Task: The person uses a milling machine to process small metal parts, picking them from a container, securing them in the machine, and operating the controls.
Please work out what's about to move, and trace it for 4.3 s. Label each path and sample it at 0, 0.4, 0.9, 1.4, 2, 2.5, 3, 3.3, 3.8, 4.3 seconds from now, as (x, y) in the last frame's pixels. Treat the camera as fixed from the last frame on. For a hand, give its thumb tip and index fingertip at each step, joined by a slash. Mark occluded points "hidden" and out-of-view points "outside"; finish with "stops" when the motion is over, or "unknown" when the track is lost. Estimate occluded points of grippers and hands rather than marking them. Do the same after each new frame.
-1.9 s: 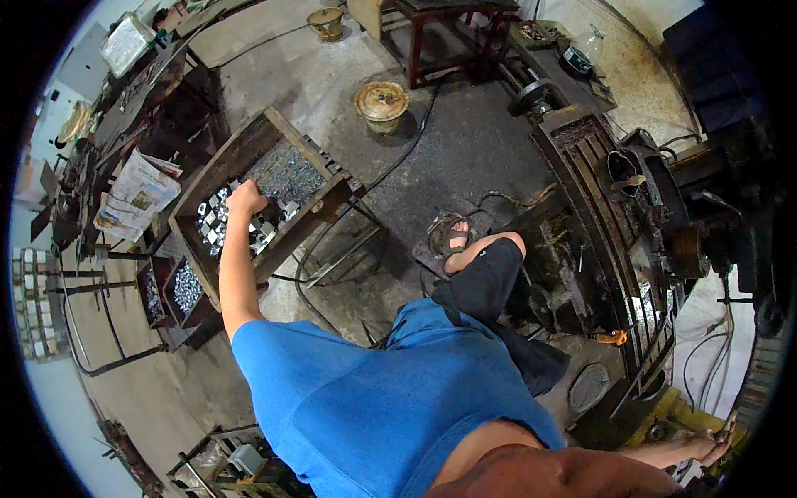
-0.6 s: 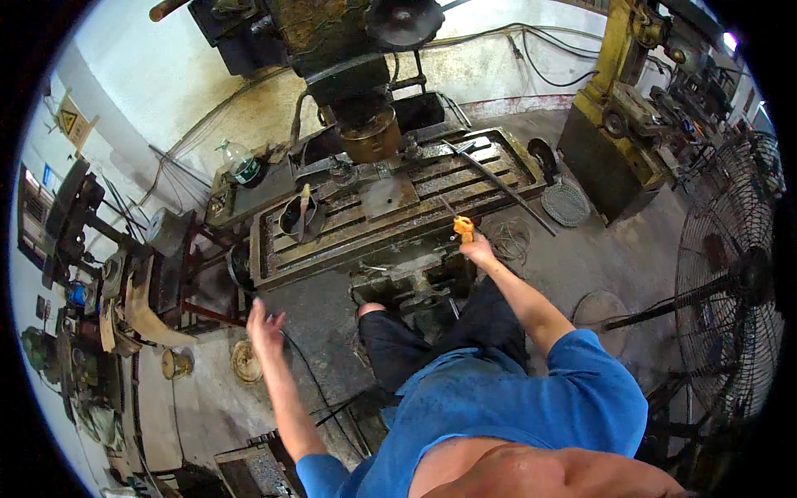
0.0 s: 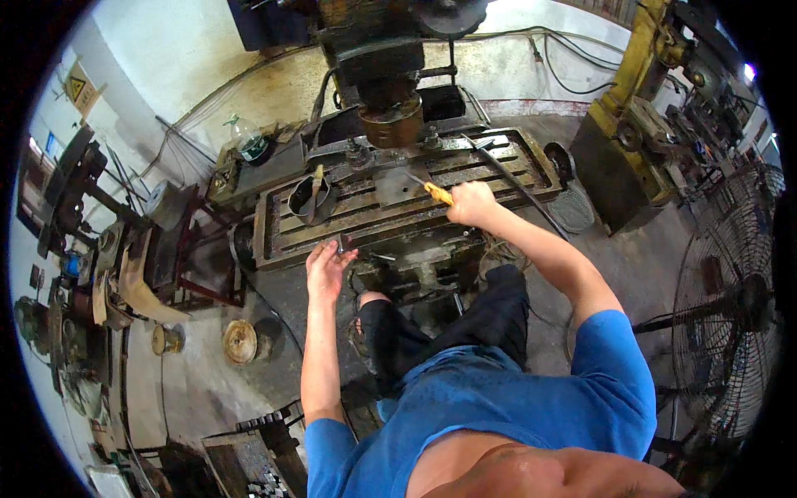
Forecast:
yellow air blow gun: (437, 193) (439, 216) (499, 162) (476, 224) stops
wooden-handled oil brush: (315, 189) (315, 189) (315, 189) (315, 189) (315, 189) (315, 189) (315, 189) (315, 189) (318, 185) (372, 173)
machine feed lever with pale grip: hidden outside outside outside outside outside (574, 53) (571, 72) (566, 66) (571, 70)
small square metal part: (340, 248) (364, 224) (404, 176) (407, 178) (402, 166) (398, 161) (395, 164) (397, 163) hidden hidden
left hand: (332, 243)/(335, 246) (360, 220)/(362, 225) (404, 183)/(395, 177) (407, 183)/(400, 177) (403, 174)/(400, 170) (403, 167)/(391, 165) (403, 167)/(387, 172) (403, 169)/(388, 173) (326, 195)/(308, 182) (363, 182)/(361, 179)
right hand: (459, 208)/(465, 204) (465, 227)/(470, 221) (494, 193)/(486, 189) (483, 232)/(483, 225) (541, 205)/(529, 191) outside (639, 94)/(618, 79) (625, 123)/(613, 107) stops

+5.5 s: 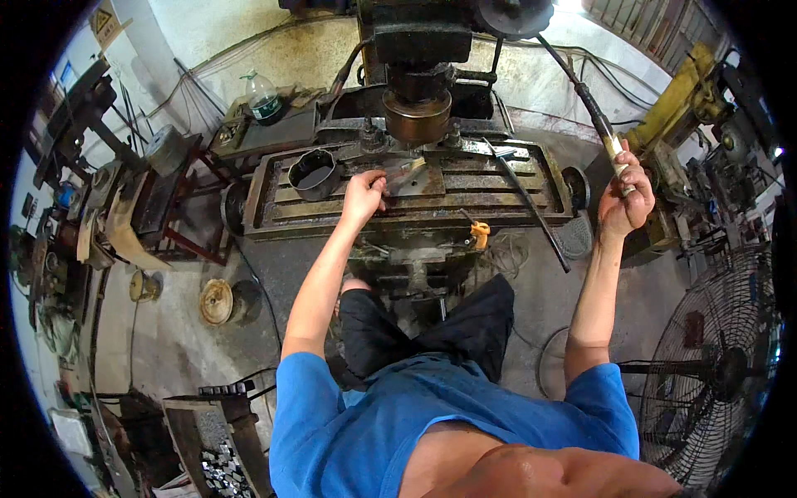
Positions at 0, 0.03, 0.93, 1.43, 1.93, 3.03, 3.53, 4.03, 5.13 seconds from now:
yellow air blow gun: (479, 233) (479, 233) (479, 233) (479, 233) (479, 233) (462, 212) (440, 193) (350, 314) (335, 329)
wooden-handled oil brush: (403, 173) (404, 173) (412, 161) (411, 157) (387, 154) (320, 165) stops
machine feed lever with pale grip: (596, 118) (597, 118) (614, 108) (640, 81) hidden (647, 15) (647, 15) hidden hidden
left hand: (385, 178)/(388, 174) (385, 178)/(388, 174) (393, 171)/(394, 167) (399, 162)/(397, 159) (368, 166)/(368, 163) (222, 263)/(216, 248) (236, 293)/(233, 281) (283, 280)/(287, 273) (221, 442)/(213, 441)
right hand: (630, 190)/(623, 179) (630, 191)/(622, 180) (648, 174)/(644, 154) (690, 124)/(681, 102) unknown

